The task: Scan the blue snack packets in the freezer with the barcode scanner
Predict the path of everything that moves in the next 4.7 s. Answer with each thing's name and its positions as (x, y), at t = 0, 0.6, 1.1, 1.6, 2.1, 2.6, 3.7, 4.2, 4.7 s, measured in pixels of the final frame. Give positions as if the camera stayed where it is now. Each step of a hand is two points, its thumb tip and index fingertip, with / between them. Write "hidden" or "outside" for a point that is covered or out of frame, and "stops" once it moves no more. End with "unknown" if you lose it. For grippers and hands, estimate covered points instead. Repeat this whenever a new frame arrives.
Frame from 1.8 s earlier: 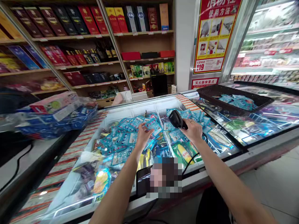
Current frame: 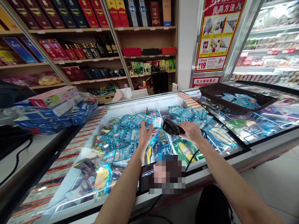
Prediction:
black barcode scanner: (172, 128) (181, 116) (184, 114) (181, 116) (181, 116) (180, 117) (174, 123) (174, 124) (178, 119)
blue snack packet: (155, 123) (149, 122) (150, 118) (150, 118) (150, 118) (150, 118) (150, 118) (150, 118) hidden
blue snack packet: hidden (171, 124) (171, 124) (169, 126) (163, 126) (166, 126) (159, 121) (159, 121) (150, 120)
left hand: (154, 125)/(150, 122) (149, 124)/(142, 119) (154, 128)/(158, 121) (166, 133)/(169, 127) (163, 131)/(158, 124) (164, 132)/(161, 125) (155, 126)/(153, 120) (156, 126)/(153, 120) (150, 125)/(146, 117)
right hand: (179, 132)/(178, 127) (185, 123)/(187, 118) (187, 121)/(189, 116) (185, 123)/(188, 117) (184, 123)/(187, 117) (184, 123)/(186, 118) (180, 128)/(180, 122) (180, 129)/(179, 124) (183, 125)/(184, 120)

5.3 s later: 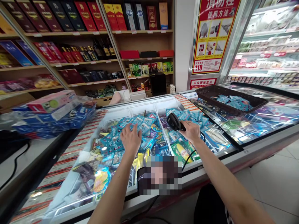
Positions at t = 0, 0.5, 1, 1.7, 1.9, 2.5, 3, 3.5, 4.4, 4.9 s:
black barcode scanner: (175, 122) (173, 125) (180, 130) (194, 109) (196, 108) (190, 112) (180, 111) (180, 115) (168, 130) (166, 131)
blue snack packet: hidden hidden hidden hidden hidden (177, 120) (170, 124) (162, 123) (150, 126) (151, 128)
left hand: (143, 132)/(140, 125) (143, 139)/(143, 132) (146, 140)/(147, 136) (167, 118)/(166, 115) (173, 112)/(171, 108) (178, 121)/(175, 115) (171, 127)/(166, 121) (164, 126)/(159, 119) (148, 127)/(147, 123) (149, 127)/(148, 123)
right hand: (179, 128)/(180, 123) (180, 131)/(180, 125) (187, 135)/(186, 129) (193, 116)/(196, 116) (196, 115)/(198, 115) (191, 119)/(194, 116) (182, 119)/(185, 114) (183, 122)/(186, 116) (176, 134)/(172, 128) (174, 134)/(172, 129)

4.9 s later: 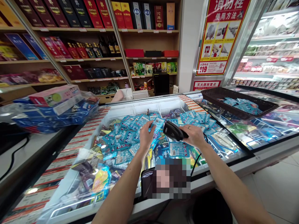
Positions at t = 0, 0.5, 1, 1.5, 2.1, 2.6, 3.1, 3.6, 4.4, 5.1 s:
black barcode scanner: (173, 131) (177, 126) (181, 123) (182, 122) (181, 123) (177, 128) (176, 131) (170, 130) stops
blue snack packet: (157, 127) (151, 124) hidden hidden hidden hidden hidden hidden hidden hidden
blue snack packet: (178, 149) (178, 149) (178, 149) (179, 150) (157, 129) (154, 124) stops
left hand: (156, 126)/(154, 122) (150, 126)/(147, 120) (160, 135)/(160, 131) (180, 151)/(180, 141) (156, 127)/(154, 126) (153, 127)/(151, 125) (155, 127)/(151, 127) (154, 127)/(152, 126) stops
right hand: (181, 135)/(179, 130) (185, 131)/(183, 126) (187, 128)/(188, 122) (186, 128)/(188, 123) (186, 129)/(187, 124) (186, 133)/(183, 127) (184, 136)/(181, 130) (178, 134)/(176, 128) (177, 136)/(174, 130) (177, 136)/(175, 130)

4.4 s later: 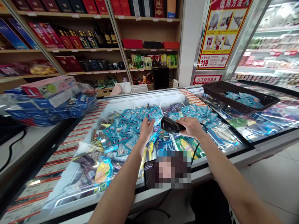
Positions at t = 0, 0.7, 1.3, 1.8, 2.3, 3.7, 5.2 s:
black barcode scanner: (171, 125) (171, 124) (177, 112) (177, 111) (175, 111) (167, 122) (170, 118)
blue snack packet: hidden hidden hidden hidden (168, 118) (157, 115) (158, 116)
left hand: (155, 120)/(154, 121) (156, 120)/(154, 121) (152, 120)/(143, 111) (167, 121)/(163, 117) (169, 121)/(164, 117) (156, 120)/(153, 113) (157, 120)/(155, 114)
right hand: (179, 128)/(176, 123) (178, 128)/(177, 123) (182, 119)/(183, 113) (181, 117)/(182, 112) (180, 118)/(181, 112) (174, 126)/(172, 120) (176, 123)/(176, 117)

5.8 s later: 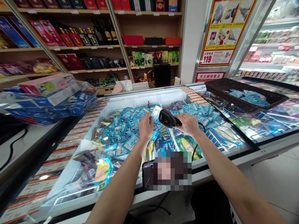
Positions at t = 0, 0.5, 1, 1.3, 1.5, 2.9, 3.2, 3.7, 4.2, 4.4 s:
black barcode scanner: (168, 118) (172, 113) (181, 106) (185, 104) (187, 103) (171, 119) (170, 120) (170, 120) (174, 115) (175, 114)
blue snack packet: hidden hidden hidden hidden (180, 122) (153, 114) (153, 114) (154, 113) (149, 114) (148, 114)
left hand: (153, 117)/(152, 112) (153, 118)/(150, 109) (162, 123)/(163, 121) (168, 123)/(170, 117) (176, 124)/(180, 117) (152, 114)/(148, 111) (153, 114)/(148, 114) (154, 115)/(150, 112) (153, 116)/(144, 109) (155, 118)/(142, 106)
right hand: (175, 124)/(174, 118) (178, 120)/(178, 114) (185, 114)/(187, 108) (188, 111)/(191, 106) (188, 110)/(192, 106) (178, 124)/(177, 119) (178, 125)/(177, 120) (177, 125)/(176, 120) (180, 121)/(179, 115) (180, 120)/(181, 114)

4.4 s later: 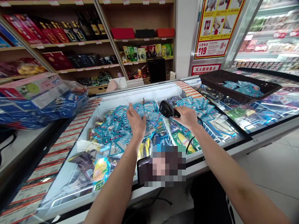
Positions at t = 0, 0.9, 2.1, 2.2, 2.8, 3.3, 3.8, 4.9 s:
black barcode scanner: (168, 110) (173, 103) (171, 105) (171, 105) (171, 105) (166, 112) (165, 114) (171, 106)
blue snack packet: hidden hidden (163, 117) (163, 117) (160, 115) (146, 107) stops
left hand: (147, 115)/(132, 104) (159, 120)/(161, 117) (162, 121)/(162, 111) (161, 121)/(161, 110) (158, 116)/(156, 113) (147, 109)/(144, 108) (148, 110)/(145, 109) (156, 118)/(154, 107)
right hand: (173, 116)/(174, 110) (177, 111)/(180, 105) (176, 113)/(178, 106) (175, 113)/(178, 107) (176, 112)/(178, 107) (173, 117)/(172, 111) (172, 119)/(171, 113) (176, 113)/(177, 107)

